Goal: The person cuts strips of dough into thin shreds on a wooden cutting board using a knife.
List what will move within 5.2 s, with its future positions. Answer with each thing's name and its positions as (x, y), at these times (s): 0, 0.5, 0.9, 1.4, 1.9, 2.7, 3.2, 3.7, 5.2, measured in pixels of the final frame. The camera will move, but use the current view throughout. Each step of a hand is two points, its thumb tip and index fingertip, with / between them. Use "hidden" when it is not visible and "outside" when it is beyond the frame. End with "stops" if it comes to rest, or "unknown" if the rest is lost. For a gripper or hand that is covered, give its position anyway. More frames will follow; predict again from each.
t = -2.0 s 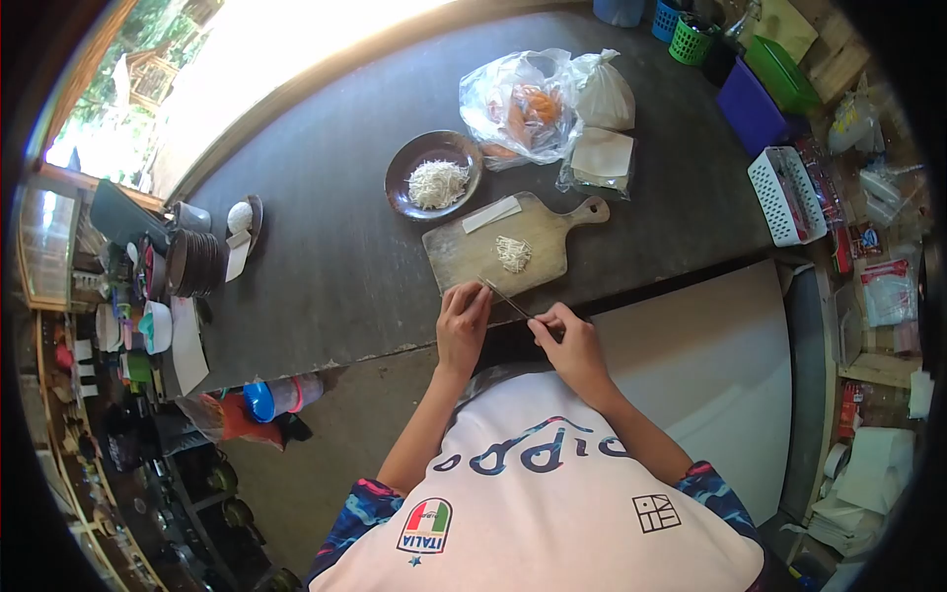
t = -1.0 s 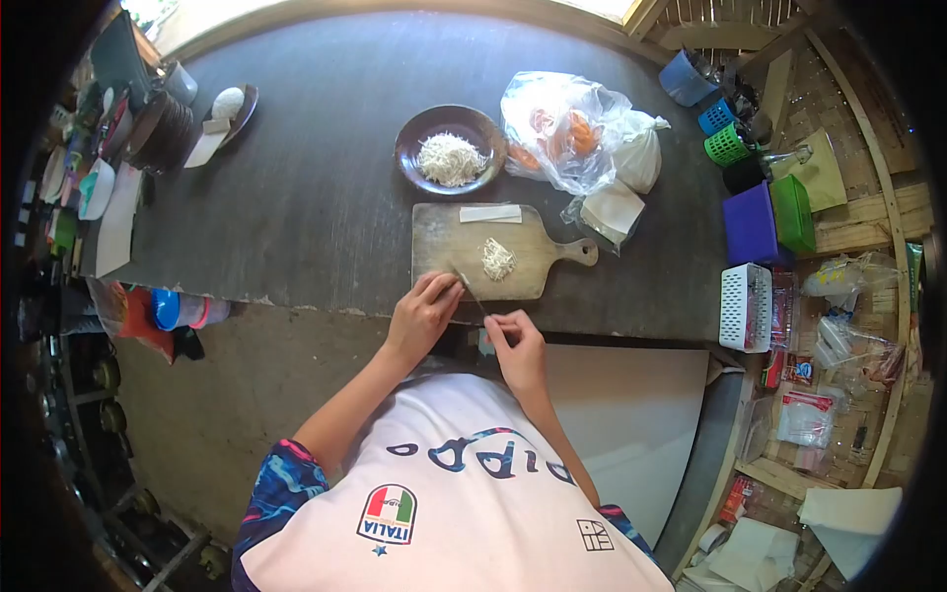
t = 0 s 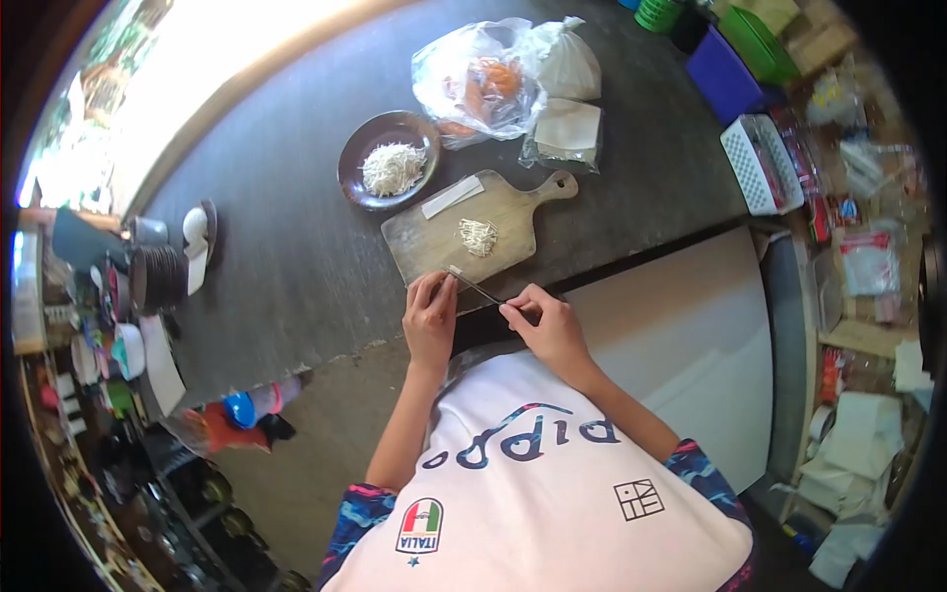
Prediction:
small knife with dark handle: (491, 297) (486, 294) (483, 293) (472, 285) (473, 287) (475, 289) (483, 295) (476, 289) (483, 295)
right hand: (503, 307)/(515, 305) (498, 302)/(510, 302) (498, 304)/(511, 303) (487, 296)/(498, 295) (488, 300)/(501, 299) (492, 301)/(504, 301) (500, 309)/(513, 308) (489, 299)/(500, 298) (496, 306)/(508, 305)

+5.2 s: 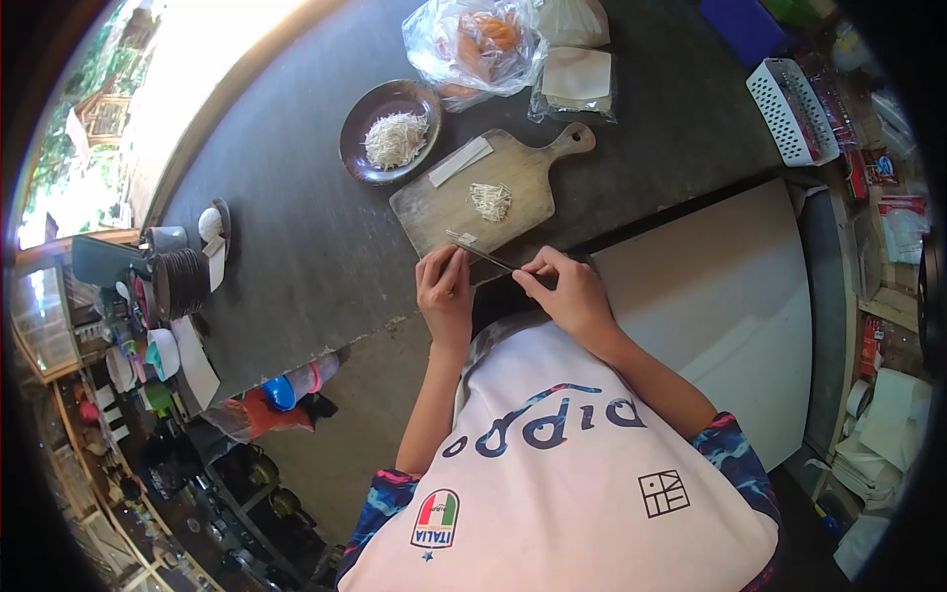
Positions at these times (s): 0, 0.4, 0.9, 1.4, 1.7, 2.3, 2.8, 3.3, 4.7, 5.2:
small knife with dark handle: (500, 263) (501, 264) (485, 256) (485, 258) (482, 257) (498, 265) (492, 264) (484, 261) (497, 270) (494, 272)

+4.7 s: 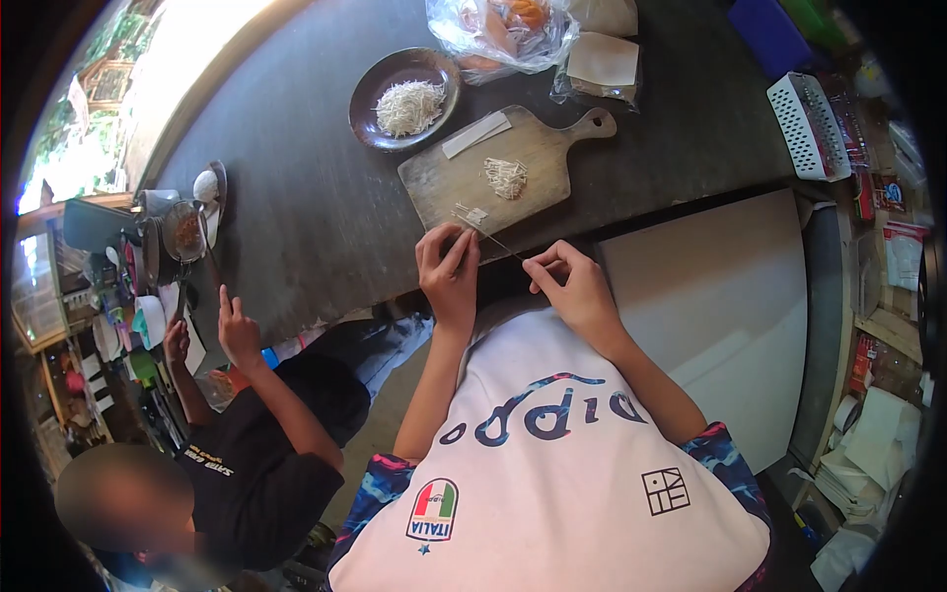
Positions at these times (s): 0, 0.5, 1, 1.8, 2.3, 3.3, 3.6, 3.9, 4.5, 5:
small knife with dark handle: (507, 249) (505, 250) (508, 246) (513, 210) (533, 200) (521, 216) (508, 227) (507, 227) (508, 218) (497, 211)
folded white dough strip: (478, 139) (478, 139) (478, 139) (478, 139) (478, 139) (479, 136) (480, 136) (480, 137) (451, 148) (450, 182)
left hand: (472, 240)/(468, 231) (470, 239)/(468, 231) (462, 229)/(457, 219) (459, 232)/(441, 213) (492, 197)/(474, 172) (467, 151)/(460, 138) (465, 149)/(459, 143) (470, 150)/(467, 139) (444, 172)/(442, 162) (438, 209)/(431, 185)
right hand: (525, 264)/(535, 269) (522, 265)/(534, 270) (530, 266)/(540, 273) (532, 231)/(536, 231) (552, 222)/(564, 219) (543, 233)/(547, 236) (533, 243)/(537, 245) (532, 244)/(538, 243) (524, 241)/(534, 239) (507, 234)/(520, 229)

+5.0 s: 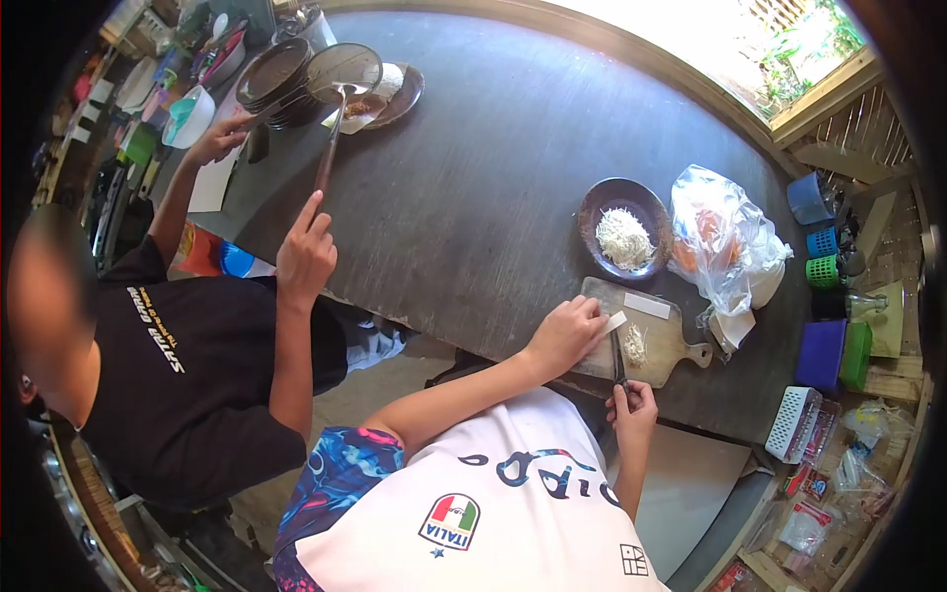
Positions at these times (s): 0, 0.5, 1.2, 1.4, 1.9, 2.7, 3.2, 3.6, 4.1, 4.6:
folded white dough strip: (613, 323) (612, 328) (608, 335) stops
left hand: (597, 337)/(607, 318) (592, 342)/(609, 323) (587, 351)/(601, 333) (588, 354)/(603, 336) (587, 356)/(607, 335) stops
right hand: (616, 385)/(621, 386) (613, 388)/(619, 392) (613, 389)/(625, 368) (609, 391)/(624, 366) (604, 393)/(618, 363) (603, 408)/(615, 379) (608, 404)/(617, 374) (609, 417)/(619, 385) (608, 410)/(617, 380) (606, 407)/(617, 377)

